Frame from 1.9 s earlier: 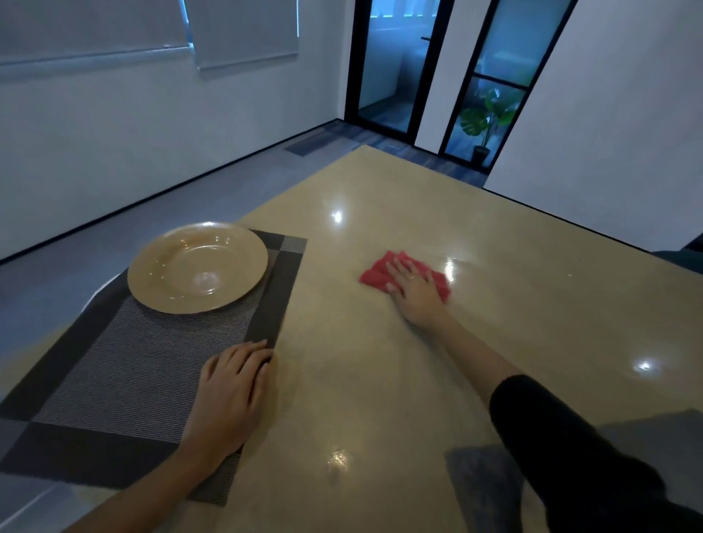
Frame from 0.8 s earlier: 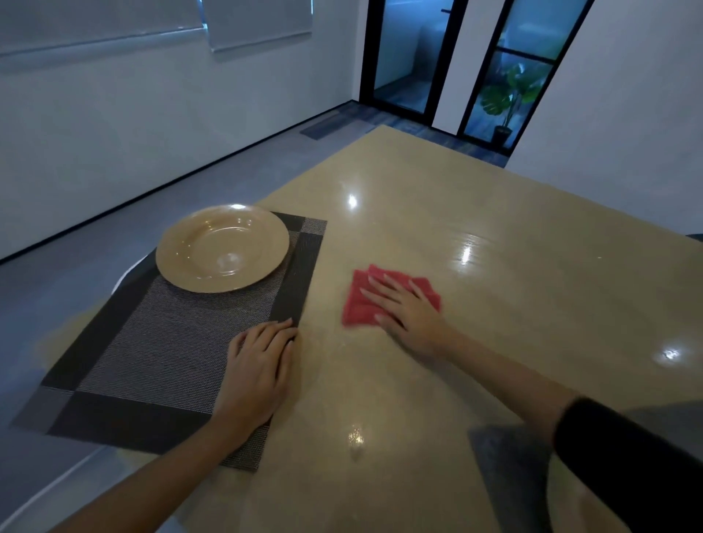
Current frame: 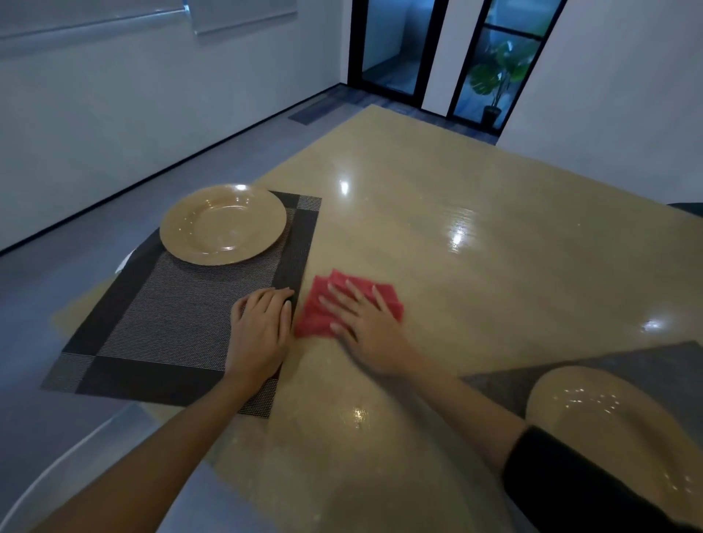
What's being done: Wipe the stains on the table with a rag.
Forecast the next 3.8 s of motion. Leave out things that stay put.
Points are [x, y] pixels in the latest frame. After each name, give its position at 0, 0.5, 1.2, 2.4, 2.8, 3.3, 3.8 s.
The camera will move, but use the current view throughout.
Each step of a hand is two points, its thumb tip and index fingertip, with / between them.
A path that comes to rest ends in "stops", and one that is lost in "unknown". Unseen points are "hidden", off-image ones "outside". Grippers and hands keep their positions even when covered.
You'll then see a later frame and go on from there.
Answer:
red rag: [346, 307] [358, 266] [353, 231] [430, 213] [579, 276] [444, 211] [499, 245]
right hand: [332, 323]/[322, 298] [342, 277]/[340, 257] [340, 237]/[337, 221] [416, 211]/[423, 199] [558, 268]/[579, 261] [428, 207]/[440, 195] [484, 243]/[490, 231]

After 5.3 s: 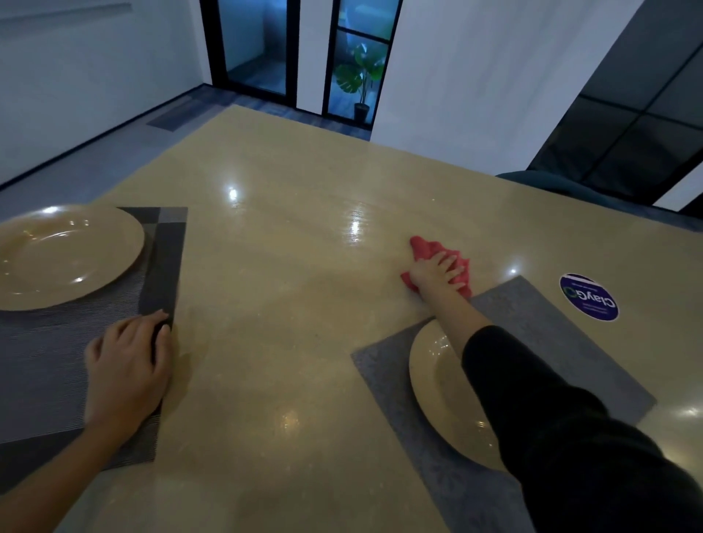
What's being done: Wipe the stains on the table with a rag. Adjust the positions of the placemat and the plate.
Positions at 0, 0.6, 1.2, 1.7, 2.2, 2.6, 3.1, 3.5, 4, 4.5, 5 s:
red rag: [438, 267] [295, 351] [256, 348] [265, 342] [256, 460] [285, 489] [587, 500] outside outside stops
dark-bordered woven placemat: [60, 335] [60, 335] [60, 335] [60, 335] [60, 335] [60, 335] [60, 335] [60, 335] [60, 335] [60, 335] [65, 358]
tan plate: [53, 256] [53, 256] [53, 256] [53, 256] [53, 256] [53, 256] [53, 256] [53, 256] [53, 256] [53, 256] [53, 272]
left hand: [165, 330]/[166, 317] [164, 331]/[164, 321] [160, 331]/[162, 322] [161, 333]/[164, 325] [163, 335]/[167, 331] [158, 343]/[164, 334] [202, 364]/[209, 348] [233, 372]/[241, 361] [215, 393]/[224, 382] [84, 464]/[57, 446] [104, 488]/[117, 456]
right hand: [418, 263]/[445, 255] [261, 357]/[299, 322] [230, 363]/[244, 325] [237, 365]/[254, 318] [252, 476]/[240, 435] [279, 505]/[267, 461] [593, 487]/[583, 449] outside [629, 493]/[677, 467] [310, 436]/[325, 382] [123, 465]/[133, 421]

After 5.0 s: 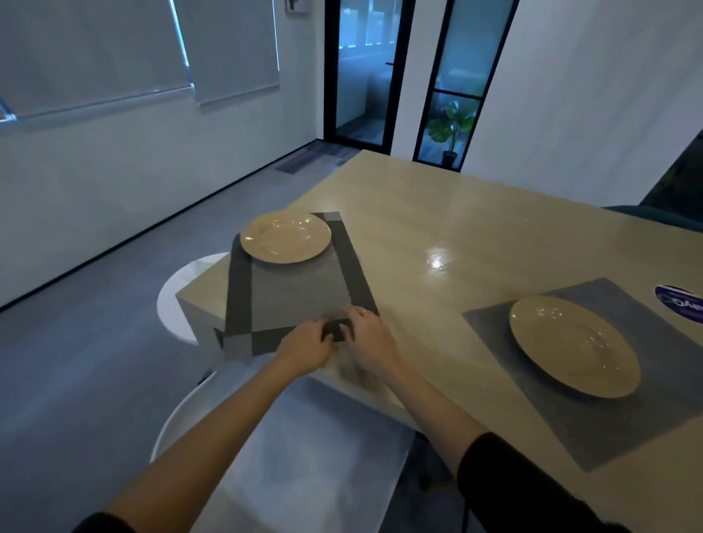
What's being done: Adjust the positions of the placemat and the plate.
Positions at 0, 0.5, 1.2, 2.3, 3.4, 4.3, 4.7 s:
dark-bordered woven placemat: [294, 280] [302, 284] [308, 288] [309, 288] [300, 292] stops
tan plate: [286, 236] [286, 238] [284, 250] [279, 268] [271, 269] [311, 280] [306, 282]
left hand: [333, 333]/[332, 326] [277, 310]/[267, 291] [295, 323]/[290, 312] [245, 260]/[240, 261] [241, 273]/[223, 261] [267, 290]/[261, 279] [260, 294]/[254, 278]
right hand: [343, 323]/[343, 307] [340, 325]/[352, 311] [330, 325]/[362, 311] [352, 324]/[383, 307] [350, 329]/[377, 310] [344, 297]/[363, 292] [337, 302]/[356, 291]

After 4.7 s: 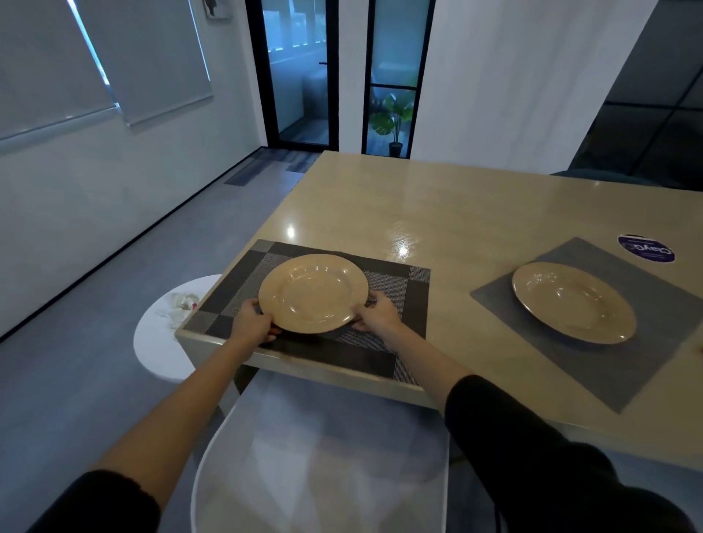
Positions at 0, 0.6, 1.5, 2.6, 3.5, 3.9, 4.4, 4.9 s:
dark-bordered woven placemat: [315, 306] [317, 303] [343, 305] [360, 307] stops
gray floral placemat: [596, 311] [596, 311] [596, 311] [610, 312] [632, 320] [622, 320] [615, 323] [617, 328]
tan plate: [313, 292] [314, 293] [341, 296] [352, 297] stops
tan plate: [573, 302] [573, 302] [573, 302] [583, 303] [590, 304] [578, 303] [574, 305] [588, 309]
left hand: [271, 315]/[258, 299] [278, 335]/[252, 309] [306, 341]/[277, 314] [582, 365]/[552, 341] [579, 365]/[528, 321] [559, 366]/[515, 318] [551, 365]/[516, 318] [586, 360]/[526, 329]
right hand: [354, 307]/[367, 292] [386, 329]/[398, 305] [414, 330]/[425, 307] [658, 304]/[652, 310] outside outside outside [700, 376]/[691, 349]

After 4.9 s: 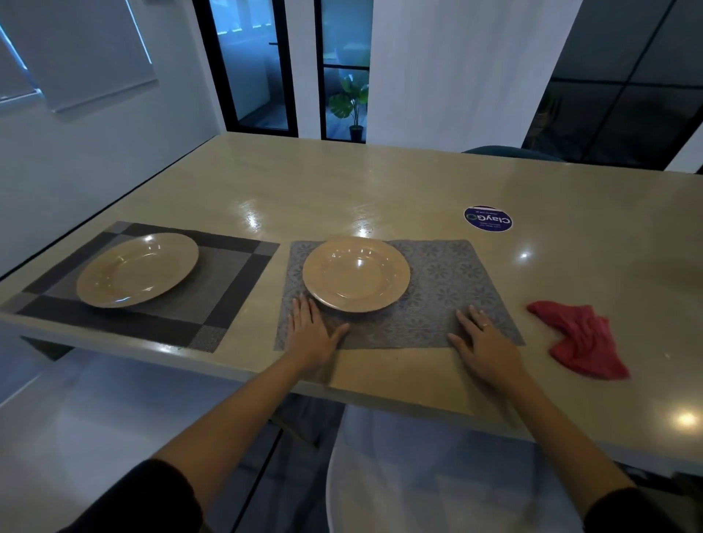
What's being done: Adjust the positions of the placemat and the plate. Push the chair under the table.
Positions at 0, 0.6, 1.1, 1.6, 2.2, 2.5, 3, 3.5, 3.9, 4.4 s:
gray floral placemat: [392, 291] [401, 311] [399, 314] [380, 315] stops
tan plate: [356, 274] [368, 286] [360, 291] [342, 292] [343, 289] [365, 293] [388, 301] stops
white chair: [450, 478] [450, 478] [450, 478] [450, 478] [450, 478] [450, 478] [450, 478] [450, 478] [450, 478] [456, 524]
left hand: [346, 322]/[306, 295] [347, 339]/[315, 300] [339, 346]/[307, 304] [320, 348]/[289, 304] [338, 342]/[286, 300] [334, 347]/[287, 298] [336, 349]/[290, 299] [312, 343]/[310, 322] [333, 446]/[338, 437] [335, 476]/[335, 461]
right hand: [452, 333]/[460, 309] [458, 366]/[471, 355] [451, 374]/[463, 347] [431, 377]/[442, 346] [387, 301]/[396, 295] [413, 316]/[413, 303] [435, 324]/[439, 309] [444, 326]/[459, 311] [448, 465]/[445, 445] outside

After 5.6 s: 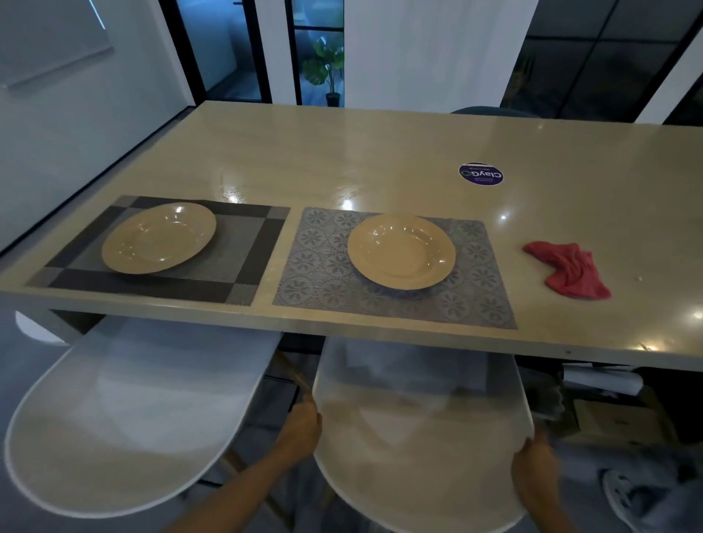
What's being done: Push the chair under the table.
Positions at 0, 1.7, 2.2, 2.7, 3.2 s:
left hand: [314, 409]/[315, 404] [61, 431]/[46, 411] unknown
right hand: [531, 448]/[533, 439] [248, 390]/[256, 366] [244, 406]/[260, 372] [252, 395]/[273, 365] [259, 398]/[277, 365]

